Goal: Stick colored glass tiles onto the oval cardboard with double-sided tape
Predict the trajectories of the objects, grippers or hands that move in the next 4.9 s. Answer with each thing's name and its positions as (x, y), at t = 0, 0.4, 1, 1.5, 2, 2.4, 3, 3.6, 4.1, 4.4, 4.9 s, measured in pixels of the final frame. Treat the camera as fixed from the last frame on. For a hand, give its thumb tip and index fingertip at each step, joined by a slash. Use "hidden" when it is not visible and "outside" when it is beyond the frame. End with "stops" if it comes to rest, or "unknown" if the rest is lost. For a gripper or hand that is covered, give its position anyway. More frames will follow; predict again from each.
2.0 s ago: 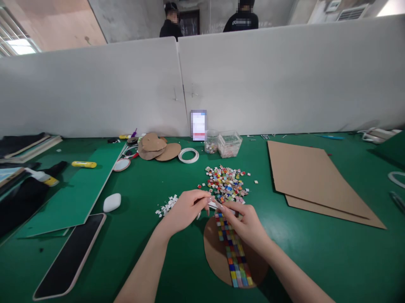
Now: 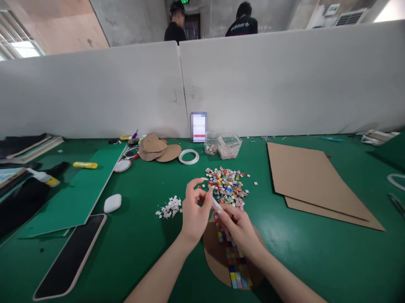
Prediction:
white double-sided tape roll: (218, 211) (218, 211) (218, 210) (219, 208) (233, 202) (232, 207) (232, 209) (236, 204) stops
small glass mosaic tile: (211, 196) (210, 194) (210, 194) (210, 193) hidden hidden hidden (224, 203) (224, 201) (223, 202) (226, 205)
left hand: (210, 192)/(204, 182) (209, 189)/(199, 183) (210, 188)/(198, 180) (211, 189)/(201, 182) (202, 184)/(202, 180) (226, 201)/(228, 192) (230, 207)/(225, 191) (219, 208)/(218, 216) (224, 222)/(225, 225) stops
right hand: (218, 209)/(214, 220) (217, 211)/(216, 224) (219, 210)/(219, 225) (221, 211)/(218, 224) (236, 196)/(239, 212) (228, 200)/(231, 224) (224, 206)/(228, 226) (230, 200)/(232, 219) (227, 204)/(223, 210) (226, 205)/(221, 210) (228, 204)/(224, 214)

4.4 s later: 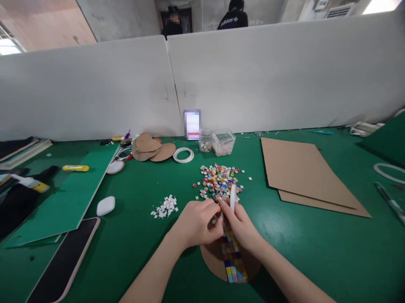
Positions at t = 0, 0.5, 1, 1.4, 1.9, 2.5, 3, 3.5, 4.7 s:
left hand: (217, 218)/(218, 222) (216, 217)/(217, 223) (216, 218)/(213, 224) (214, 219)/(210, 222) (219, 225)/(213, 226) (215, 218)/(209, 223) (215, 221)/(212, 225) (216, 220)/(214, 228) (218, 223)/(215, 227)
right hand: (220, 202)/(215, 207) (222, 201)/(219, 211) (223, 201)/(224, 214) (220, 202)/(223, 214) (220, 202)/(219, 212) (220, 201)/(223, 212) (219, 201)/(217, 207) (221, 202)/(221, 207) unknown

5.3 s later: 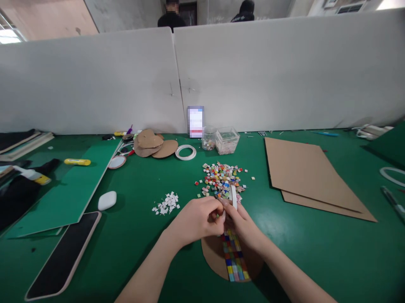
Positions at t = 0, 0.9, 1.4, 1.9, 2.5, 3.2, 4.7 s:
left hand: (217, 217)/(219, 221) (214, 215)/(217, 218) (215, 217)/(217, 221) (215, 215)/(215, 219) (204, 195)/(205, 200) (172, 194)/(174, 191) (218, 195)/(214, 207)
right hand: (222, 200)/(215, 207) (223, 199)/(224, 211) (222, 200)/(215, 207) (224, 199)/(227, 215) (225, 197)/(232, 219) (224, 195)/(234, 217) (226, 193)/(225, 212)

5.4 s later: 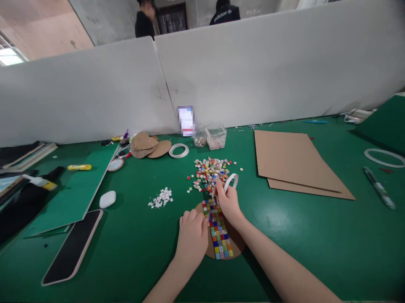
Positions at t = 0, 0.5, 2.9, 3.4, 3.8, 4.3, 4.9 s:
white double-sided tape roll: (232, 184) (232, 184) (230, 184) (236, 179) (236, 175) stops
right hand: (217, 180)/(216, 196) (218, 179)/(216, 195) (214, 180)/(214, 197) (222, 175)/(218, 187) (220, 174)/(214, 176) stops

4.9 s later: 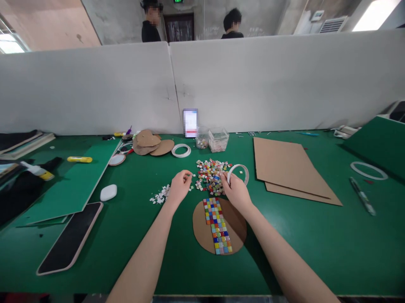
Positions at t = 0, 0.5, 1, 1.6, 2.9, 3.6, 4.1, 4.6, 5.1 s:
white double-sided tape roll: (238, 176) (232, 176) (233, 175) (235, 177) (232, 179) (227, 179) stops
left hand: (193, 176)/(193, 177) (192, 180)/(195, 175) (199, 186)/(202, 182) (205, 185)/(202, 178) (199, 184)/(197, 180) (198, 180)/(193, 181) (197, 181)/(194, 185) (195, 176)/(192, 170) (204, 185)/(207, 176)
right hand: (222, 175)/(218, 176) (218, 177)/(215, 175) (220, 176)/(214, 175) (222, 176)/(216, 176) (219, 179)/(213, 181) (213, 180)/(209, 184) (213, 179)/(208, 184) (213, 180)/(210, 187) (213, 181)/(213, 186)

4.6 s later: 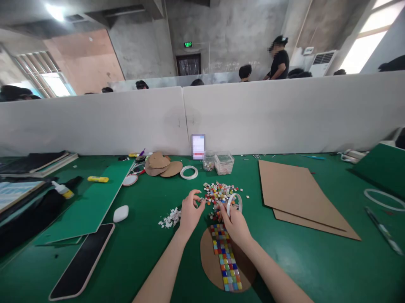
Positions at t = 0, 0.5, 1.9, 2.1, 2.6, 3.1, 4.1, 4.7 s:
white double-sided tape roll: (234, 205) (233, 205) (228, 205) (231, 203) (230, 203) (229, 202) (223, 206) (223, 205)
left hand: (203, 200)/(200, 194) (212, 210)/(215, 200) (198, 202)/(198, 200) (201, 201)/(203, 199) (203, 206)/(195, 191) (181, 202)/(181, 201) (217, 207)/(218, 212) (214, 205)/(215, 212)
right hand: (221, 205)/(218, 212) (220, 207)/(220, 211) (222, 205)/(220, 206) (225, 203)/(223, 205) (224, 204)/(221, 204) (224, 205)/(222, 205) (219, 206)/(217, 209) (220, 205)/(218, 206)

